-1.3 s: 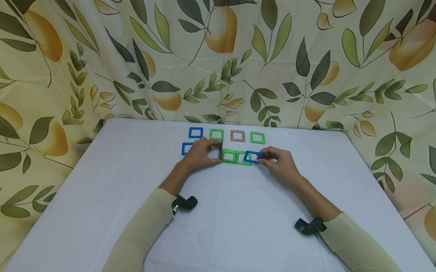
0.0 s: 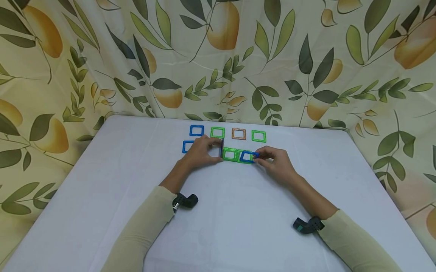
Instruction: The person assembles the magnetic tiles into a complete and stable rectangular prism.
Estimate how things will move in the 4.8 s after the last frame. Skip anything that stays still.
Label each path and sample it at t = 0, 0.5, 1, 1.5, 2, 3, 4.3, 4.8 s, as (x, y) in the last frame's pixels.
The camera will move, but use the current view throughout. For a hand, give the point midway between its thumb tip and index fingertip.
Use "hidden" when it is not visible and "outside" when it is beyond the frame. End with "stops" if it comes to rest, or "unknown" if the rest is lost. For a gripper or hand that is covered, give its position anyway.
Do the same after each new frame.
blue square magnetic tile: (249, 156) (248, 156) (248, 157) (248, 157) (245, 161) (222, 168) stops
right hand: (262, 158) (261, 158) (260, 158) (256, 161) (249, 166) (234, 182) (250, 160) (263, 148)

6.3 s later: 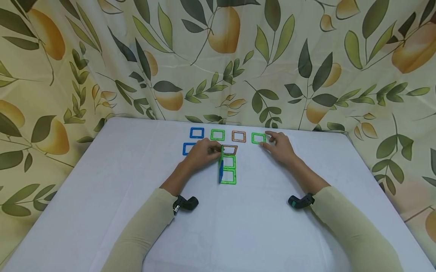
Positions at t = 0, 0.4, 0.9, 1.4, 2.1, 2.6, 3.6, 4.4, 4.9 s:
green square magnetic tile: (259, 138) (259, 139) (260, 139) (260, 140) (261, 141) (259, 142) (256, 144) (253, 147) (250, 150)
right hand: (271, 137) (271, 139) (273, 139) (273, 140) (275, 141) (273, 143) (268, 148) (262, 153) (258, 157)

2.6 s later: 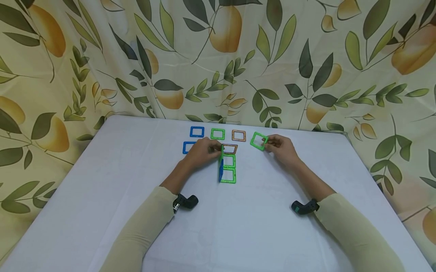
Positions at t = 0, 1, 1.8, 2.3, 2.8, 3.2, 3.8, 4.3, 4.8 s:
green square magnetic tile: (259, 141) (256, 144) (253, 146) (250, 150) (245, 155) (243, 157) (239, 158) stops
right hand: (272, 142) (267, 147) (262, 152) (258, 156) (254, 161) (251, 163) (247, 164) stops

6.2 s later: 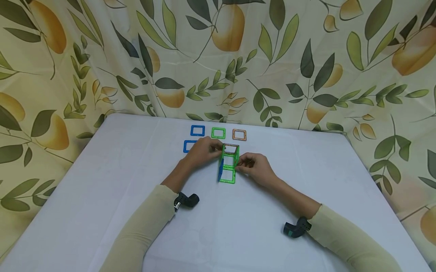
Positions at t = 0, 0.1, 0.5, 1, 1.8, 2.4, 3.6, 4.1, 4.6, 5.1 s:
right hand: (244, 166) (244, 166) (247, 163) (253, 154) (256, 142) (255, 137) (253, 135) (254, 136) (257, 138) (259, 139)

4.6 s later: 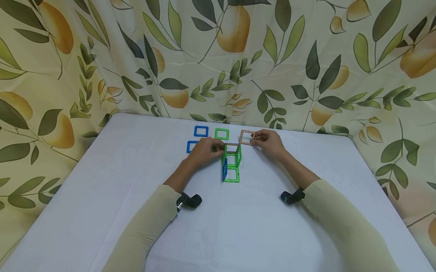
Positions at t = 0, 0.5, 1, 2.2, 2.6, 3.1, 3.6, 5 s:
orange square magnetic tile: (247, 138) (248, 139) (249, 140) (251, 145) (251, 148) (251, 151) (249, 157) (247, 165)
right hand: (260, 140) (262, 141) (262, 143) (261, 151) (261, 154) (260, 158) (259, 162) (256, 172)

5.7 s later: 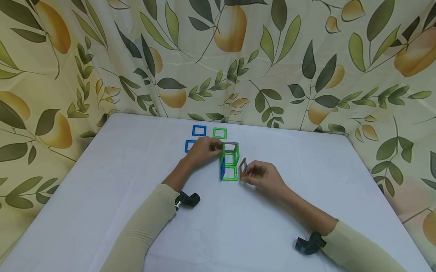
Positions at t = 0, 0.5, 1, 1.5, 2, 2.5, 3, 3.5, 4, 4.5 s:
right hand: (252, 177) (250, 180) (247, 179) (246, 178) (246, 177) (246, 177) (246, 177) (246, 177) (252, 174) (253, 160)

